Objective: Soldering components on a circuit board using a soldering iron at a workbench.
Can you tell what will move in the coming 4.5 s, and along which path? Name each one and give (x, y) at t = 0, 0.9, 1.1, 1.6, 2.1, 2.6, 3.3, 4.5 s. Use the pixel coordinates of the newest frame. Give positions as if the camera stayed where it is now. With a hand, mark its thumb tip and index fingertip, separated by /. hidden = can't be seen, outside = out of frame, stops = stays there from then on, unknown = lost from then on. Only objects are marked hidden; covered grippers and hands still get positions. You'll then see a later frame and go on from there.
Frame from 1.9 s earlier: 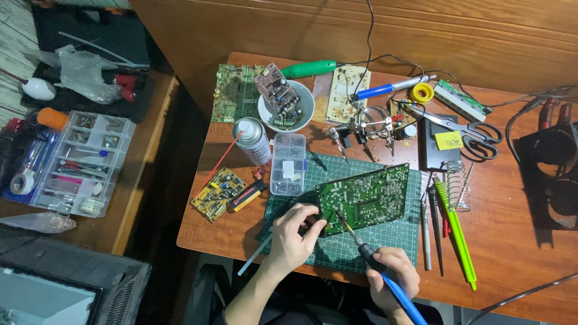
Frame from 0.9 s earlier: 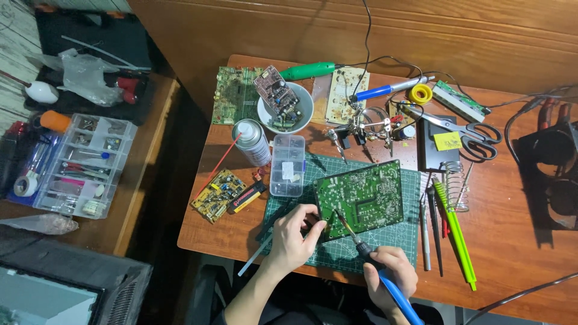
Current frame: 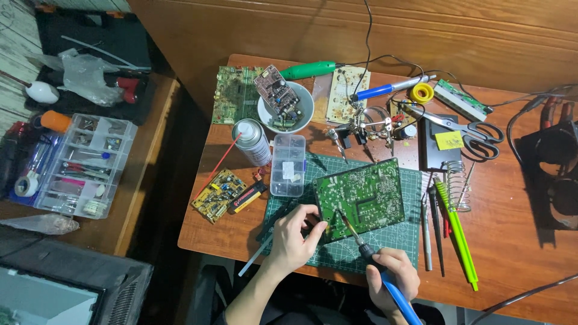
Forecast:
left hand: (324, 222)/(320, 215) (321, 219)/(319, 213) (321, 218)/(317, 208) (321, 214)/(316, 205) (325, 215)/(313, 200) (324, 216)/(315, 198) (327, 228)/(322, 220) (328, 229)/(319, 230)

